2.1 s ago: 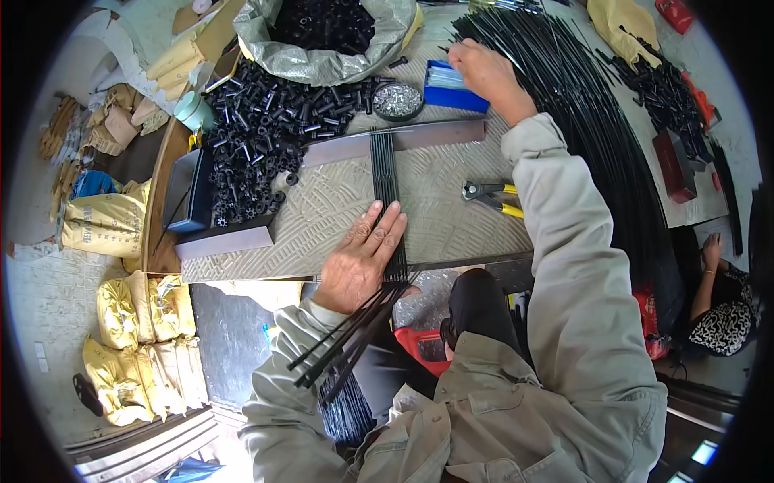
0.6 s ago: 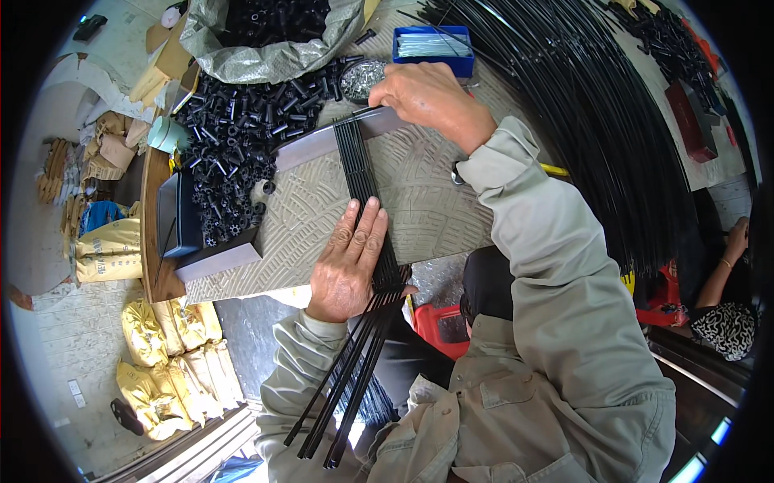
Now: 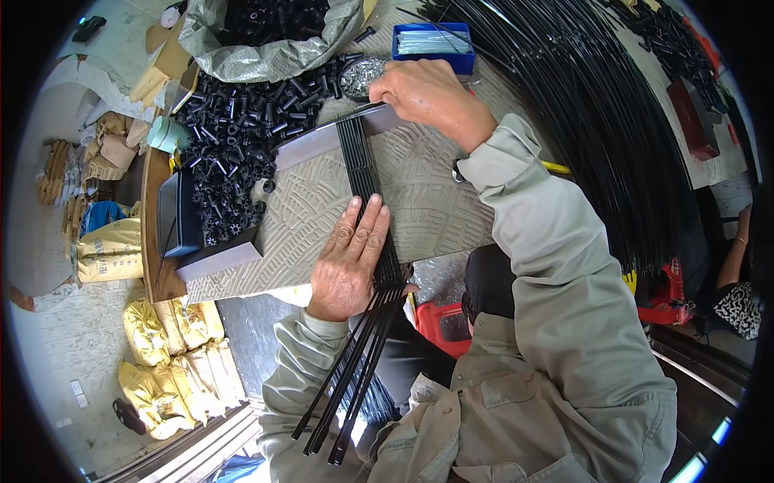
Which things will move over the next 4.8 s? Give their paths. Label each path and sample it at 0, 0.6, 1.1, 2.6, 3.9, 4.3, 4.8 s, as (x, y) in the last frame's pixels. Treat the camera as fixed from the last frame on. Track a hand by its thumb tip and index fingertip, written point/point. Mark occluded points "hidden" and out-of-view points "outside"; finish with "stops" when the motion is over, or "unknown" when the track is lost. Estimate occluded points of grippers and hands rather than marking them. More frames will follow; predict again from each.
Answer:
bundle of black umbrella ribs: (386, 272) (386, 271) (386, 271) (384, 224) (365, 349) (371, 338) (376, 345)
thin silver wire: (362, 111) (359, 111) (354, 115) (343, 111) hidden hidden hidden
thin silver wire: hidden hidden hidden (416, 12) (370, 341) (408, 315) (396, 349)
right hand: (388, 95)/(385, 99) (384, 96)/(381, 98) (374, 95)/(376, 92) (439, 38)/(437, 33) (428, 329)/(396, 340) (430, 322)/(393, 317) (441, 326)/(420, 346)

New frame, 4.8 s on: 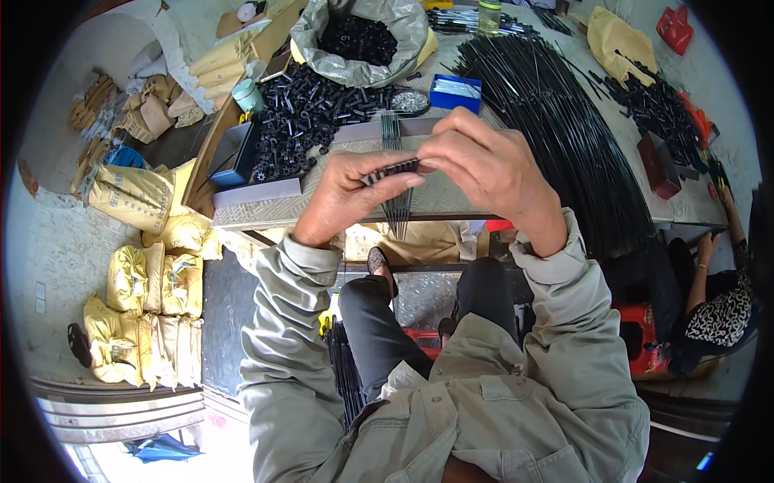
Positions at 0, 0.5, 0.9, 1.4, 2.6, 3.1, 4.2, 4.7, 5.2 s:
bundle of black umbrella ribs: (395, 199) (392, 201) (397, 204) (489, 321) (419, 320) (433, 347) (414, 366) (422, 364) (423, 368)
thin silver wire: (417, 162) (390, 170) hidden hidden hidden hidden hidden hidden hidden
left hand: (415, 186)/(420, 163) (412, 208)/(409, 164) (409, 234)/(413, 184) (450, 290)/(433, 264) (448, 358)/(444, 344) (412, 318)/(438, 302) (403, 289)/(406, 277) stops
right hand: (440, 157)/(432, 148) (422, 165)/(393, 142) (429, 212)/(418, 204) (684, 436)/(689, 436) (420, 358)/(415, 348) (421, 294)/(390, 287) (341, 297)/(337, 292) (350, 287)/(349, 278) (348, 290)/(341, 282)

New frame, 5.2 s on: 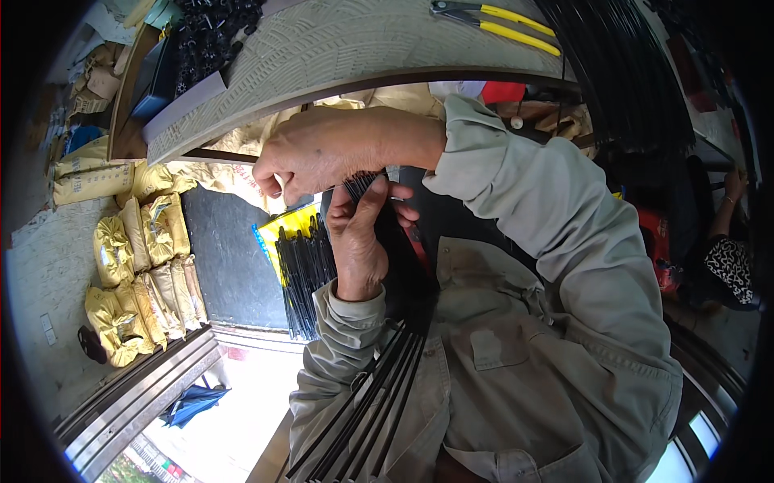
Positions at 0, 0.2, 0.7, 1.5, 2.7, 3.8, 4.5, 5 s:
bundle of black umbrella ribs: (411, 296) (410, 299) (410, 299) (387, 245) (381, 236) (424, 298) (426, 301) (426, 294)
thin silver wire: (350, 175) (352, 174) (351, 161) (359, 159) (349, 161) (397, 192) (409, 197) (410, 185)
black plastic umbrella runner: hidden hidden hidden hidden outside (373, 162) (369, 175) (373, 175)
small black plastic umbrella sleeve: hidden hidden hidden hidden outside (396, 109) (364, 134) (365, 135)
left hand: (375, 181)/(378, 168) (375, 181)/(377, 167) (377, 177)/(378, 157) (379, 170)/(392, 163) (365, 170)/(376, 163) (391, 219)/(382, 209) (403, 228)/(376, 197) (400, 217)/(378, 192)
right hand: (290, 199)/(282, 189) (296, 200)/(290, 189) (316, 158)/(310, 149) (266, 15)/(271, 0) outside (371, 153)/(358, 145) (345, 174)/(364, 162) (339, 173)/(375, 156)

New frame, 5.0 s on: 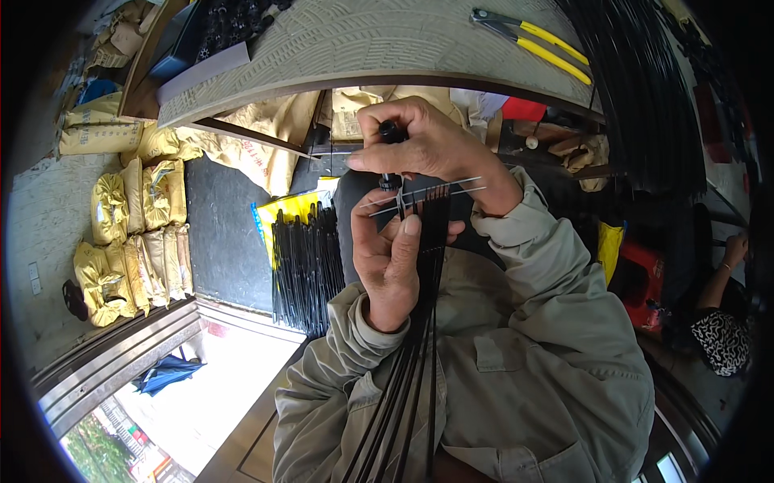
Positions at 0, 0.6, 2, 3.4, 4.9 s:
bundle of black umbrella ribs: (424, 302) (420, 298) (402, 307) (410, 309) (395, 306)
thin silver wire: (426, 190) (415, 179) (395, 183) (364, 194) (379, 191)
black plastic umbrella runner: (391, 173) (393, 182) (358, 189) (344, 192) (358, 170)
small black plastic umbrella sleeve: (389, 130) (391, 139) (431, 212) (413, 212) (343, 128)
left hand: (411, 220)/(392, 190) (405, 208)/(395, 193) (364, 222)/(348, 199) (354, 224)/(354, 195) (376, 207)/(370, 182)
right hand: (357, 165)/(396, 154) (358, 177)/(401, 156) (382, 230)/(384, 223) (372, 232)/(370, 218) (356, 173)/(316, 117)

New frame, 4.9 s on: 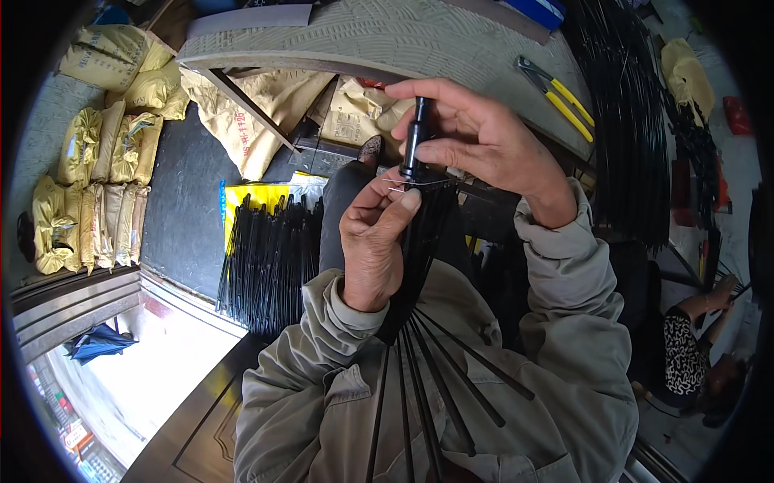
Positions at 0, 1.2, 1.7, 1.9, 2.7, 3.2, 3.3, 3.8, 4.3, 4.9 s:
bundle of black umbrella ribs: (409, 296) (404, 304) (416, 302) (419, 304) (414, 305) (421, 306) (423, 307) (427, 300) (347, 223) (264, 253)
thin silver wire: (417, 182) (415, 188) (415, 190) (415, 191) (389, 188) (387, 185) (388, 188) (403, 184) (429, 222) (307, 219)
black plastic umbrella runner: (411, 157) (409, 165) (414, 167) (413, 169) (349, 174) (342, 179) (344, 180) (368, 182) (381, 185) (264, 214)
small black plastic umbrella sleeve: (420, 114) (416, 123) (417, 122) (419, 121) (331, 129) (321, 132) (323, 134) (349, 131) (352, 144) (224, 188)
left hand: (412, 197)/(408, 173) (414, 200)/(407, 170) (416, 203)/(406, 169) (410, 210)/(400, 172) (348, 211)/(364, 176) (343, 216)/(363, 174) (345, 221)/(363, 177) (356, 208)/(377, 171) (382, 228)/(343, 173) (280, 244)/(262, 216)
right hand: (419, 157)/(395, 95) (416, 165)/(389, 97) (422, 159)/(420, 92) (418, 165)/(411, 97) (387, 221)/(387, 218) (380, 226)/(378, 219) (380, 229)/(376, 222) (395, 225)/(386, 221) (393, 229)/(402, 206) (311, 240)/(310, 222)

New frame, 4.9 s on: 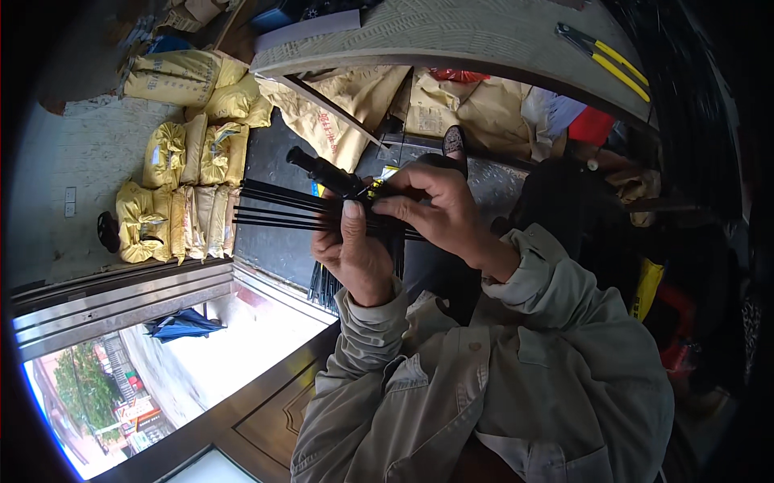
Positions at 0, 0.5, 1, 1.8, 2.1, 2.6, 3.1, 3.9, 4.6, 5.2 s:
bundle of black umbrella ribs: (339, 215) (344, 215) (348, 215) (352, 223) (349, 226) (351, 232) (361, 227) (399, 197) (425, 144) (469, 177)
thin silver wire: (377, 185) (388, 183) (388, 189) (389, 200) (392, 206) (396, 217) (408, 201) (424, 168) (469, 151) (504, 192)
black plastic umbrella runner: (339, 181) (342, 182) (334, 189) (342, 196) (343, 201) (342, 213) (361, 213) (387, 180) (444, 139) (484, 172)
small black plastic umbrella sleeve: (302, 161) (305, 162) (301, 175) (306, 183) (305, 189) (304, 204) (322, 208) (351, 161) (438, 117) (491, 155)
yellow-handled pliers: (605, 56) (605, 56) (605, 56) (605, 56) (605, 56) (605, 56) (605, 56) (605, 56) (593, 31) (595, 143)
left hand: (352, 205)/(337, 183) (350, 203)/(345, 175) (344, 208)/(344, 183) (344, 222)/(359, 185) (346, 225)/(353, 189) (347, 227)/(379, 200) (373, 234)/(400, 201) (438, 179)/(424, 160) (478, 163)/(462, 144) (496, 194)/(493, 167)
right hand: (383, 204)/(381, 188) (381, 212)/(380, 196) (379, 215)/(382, 199) (386, 222)/(392, 206) (387, 222)/(396, 211) (391, 236)/(404, 214) (402, 231)/(410, 196) (424, 195)/(418, 171) (598, 51)/(610, 54) (588, 124)/(574, 115)

